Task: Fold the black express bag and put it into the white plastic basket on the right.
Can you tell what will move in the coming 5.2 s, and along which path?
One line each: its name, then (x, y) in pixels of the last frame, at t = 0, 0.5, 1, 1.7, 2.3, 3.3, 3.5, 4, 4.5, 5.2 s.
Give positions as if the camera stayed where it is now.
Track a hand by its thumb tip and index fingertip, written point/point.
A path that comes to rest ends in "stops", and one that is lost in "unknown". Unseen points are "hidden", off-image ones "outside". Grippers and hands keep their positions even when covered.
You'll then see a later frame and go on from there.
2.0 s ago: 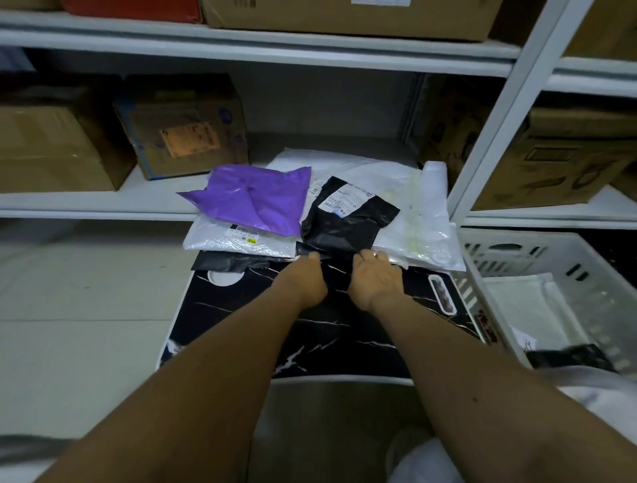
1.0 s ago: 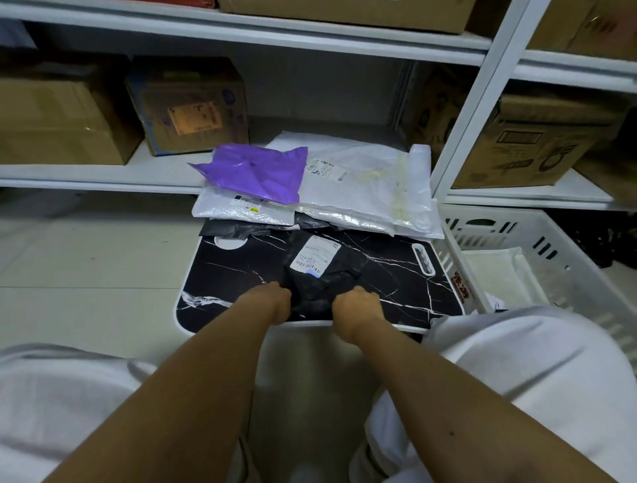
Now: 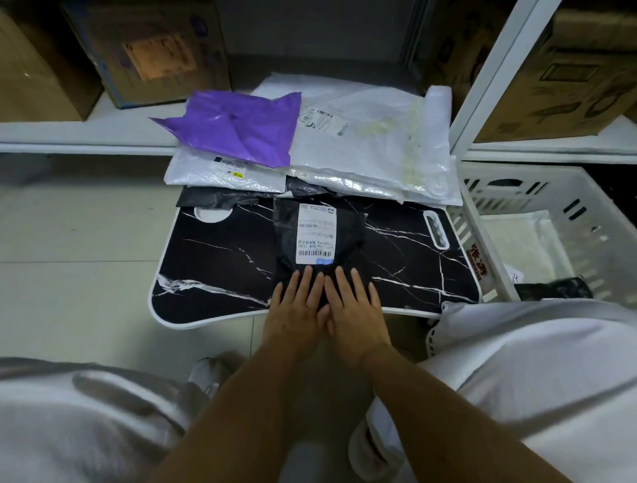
left hand: (328, 301)/(319, 270) (323, 276)/(320, 250) (318, 251)/(318, 244) (315, 240)/(310, 217) (306, 232)/(280, 216) (319, 278)/(307, 253) (320, 265)/(309, 248) (316, 250)/(313, 235) (314, 242)/(312, 219) (306, 247)/(288, 227)
right hand: (324, 309)/(327, 274) (328, 269)/(331, 248) (323, 250)/(324, 238) (317, 233)/(317, 218) (318, 227)/(343, 216) (327, 273)/(333, 256) (323, 262)/(325, 252) (321, 243)/(321, 237) (319, 237)/(322, 219) (327, 241)/(341, 227)

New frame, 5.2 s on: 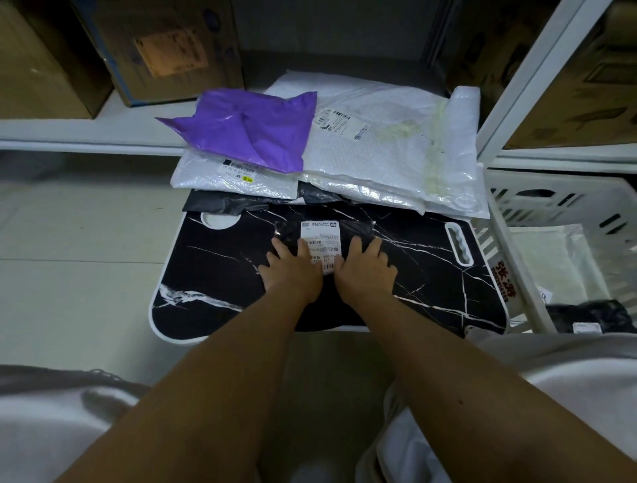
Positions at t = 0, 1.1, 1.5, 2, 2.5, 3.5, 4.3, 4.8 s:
black express bag: (323, 266) (333, 287) (370, 247) (540, 193) (628, 249) (553, 259) (546, 265) (546, 265)
left hand: (317, 260)/(299, 237) (320, 285)/(303, 264) (344, 253)/(333, 241) (468, 198)/(466, 174) (519, 215)/(524, 190) (529, 229)/(531, 217) (539, 209)/(546, 194) (406, 172)/(410, 150)
right hand: (340, 254)/(356, 239) (344, 288)/(379, 279) (404, 249)/(412, 213) (591, 194)/(591, 170) outside (533, 263)/(547, 272) (574, 220)/(561, 222) (453, 198)/(452, 199)

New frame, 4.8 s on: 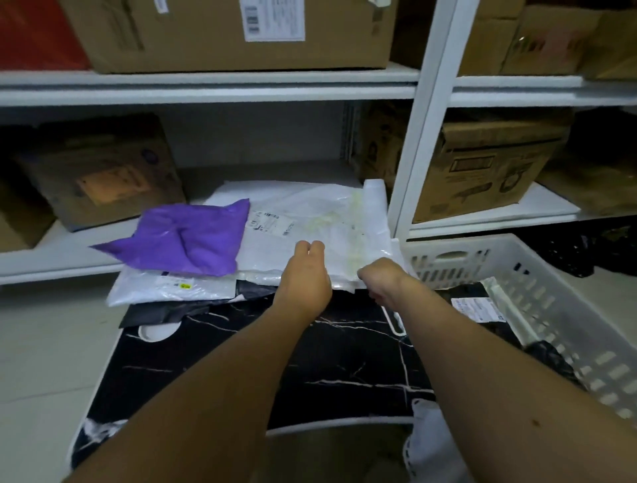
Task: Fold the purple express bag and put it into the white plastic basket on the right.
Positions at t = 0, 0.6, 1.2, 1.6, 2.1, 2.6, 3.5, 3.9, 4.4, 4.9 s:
purple express bag: (184, 239) (184, 239) (197, 249) (229, 280) (262, 348) (251, 345) (253, 349) (257, 349) (259, 354) (259, 359)
left hand: (319, 265)/(320, 245) (180, 299)/(175, 275) (172, 307)/(178, 280) (200, 361)/(205, 339) (225, 435)/(227, 400) (245, 434)/(236, 377) (249, 403)/(237, 370) (242, 386)/(238, 366) (234, 355)/(231, 336) (237, 355)/(228, 331)
right hand: (368, 279)/(365, 281) (232, 283)/(228, 255) (234, 281)/(231, 285) (271, 320)/(276, 323) (327, 414)/(331, 397) (302, 394)/(310, 369) (260, 410)/(265, 394) (248, 383)/(247, 369) (243, 361)/(248, 359) (244, 359)/(247, 331)

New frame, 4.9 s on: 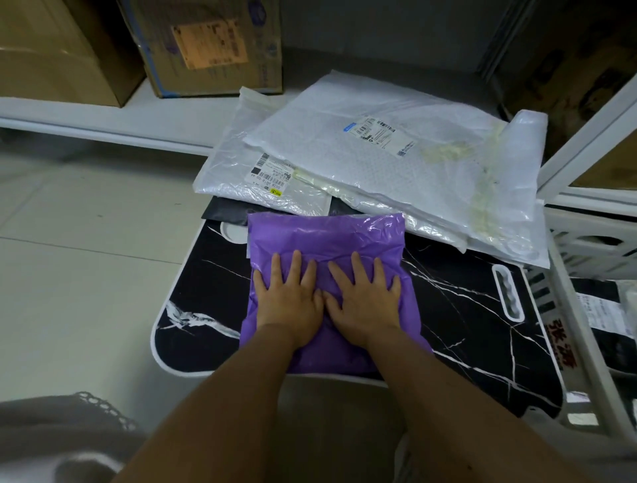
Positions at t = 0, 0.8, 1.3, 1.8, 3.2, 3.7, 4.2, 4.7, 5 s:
left hand: (319, 285)/(312, 256) (316, 263)/(305, 232) (316, 263)/(298, 233) (310, 272)/(300, 244) (317, 307)/(303, 277) (319, 289)/(303, 261) (319, 275)/(301, 247) (318, 272)/(302, 239) (288, 266)/(274, 252)
right hand: (326, 291)/(331, 261) (320, 268)/(326, 238) (322, 267)/(335, 238) (331, 272)/(344, 247) (327, 307)/(352, 276) (327, 294)/(343, 267) (323, 276)/(335, 246) (322, 271)/(331, 242) (359, 265)/(364, 252)

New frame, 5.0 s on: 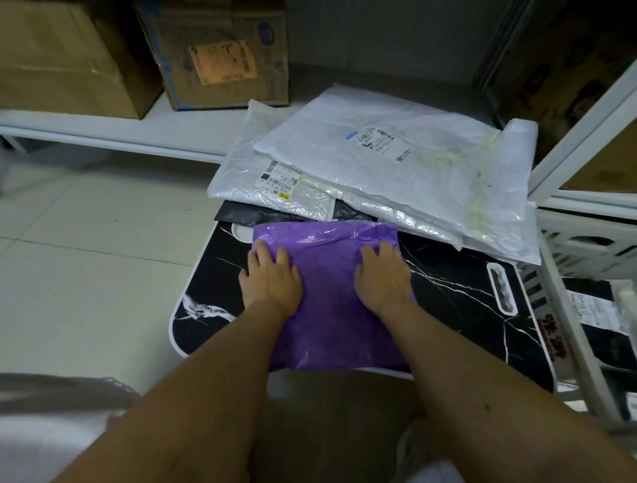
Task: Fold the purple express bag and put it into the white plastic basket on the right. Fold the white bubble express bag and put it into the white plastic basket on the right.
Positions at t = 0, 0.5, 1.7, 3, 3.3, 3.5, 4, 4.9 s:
purple express bag: (328, 294) (332, 289) (517, 235) (555, 332) (554, 325) (563, 324) (586, 320) (603, 322)
left hand: (295, 263)/(282, 251) (268, 301)/(265, 281) (500, 227)/(487, 207) unknown
right hand: (360, 262)/(365, 251) (401, 300)/(409, 290) outside (582, 325)/(604, 319) (576, 329)/(606, 336) (576, 328)/(593, 330) (636, 296)/outside (489, 239)/(496, 220)

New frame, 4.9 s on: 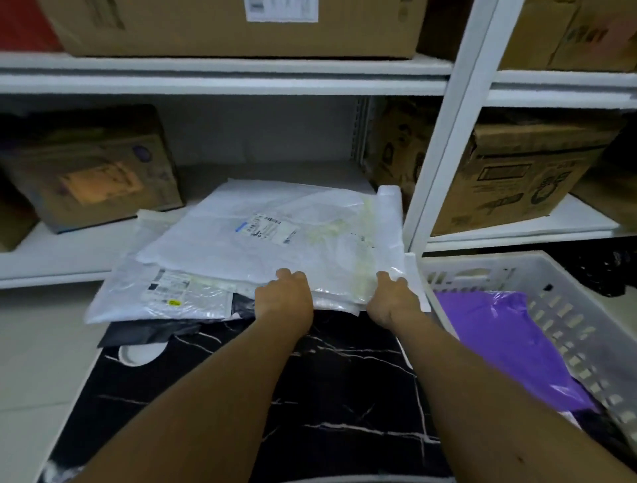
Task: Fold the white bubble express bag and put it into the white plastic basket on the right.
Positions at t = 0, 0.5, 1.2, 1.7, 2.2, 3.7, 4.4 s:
large white bubble express bag: (294, 237) (289, 224) (269, 261) (287, 317) (289, 336) (301, 368) (311, 385)
left hand: (293, 306)/(293, 277) (246, 284)/(245, 257) (170, 406)/(177, 381) outside outside (241, 401)/(227, 377) (210, 365)/(207, 362)
right hand: (375, 301)/(379, 280) (373, 256)/(369, 251) (371, 371)/(372, 350) outside/(436, 439) (375, 479)/(395, 431) (253, 402)/(272, 377) (232, 361)/(249, 351)

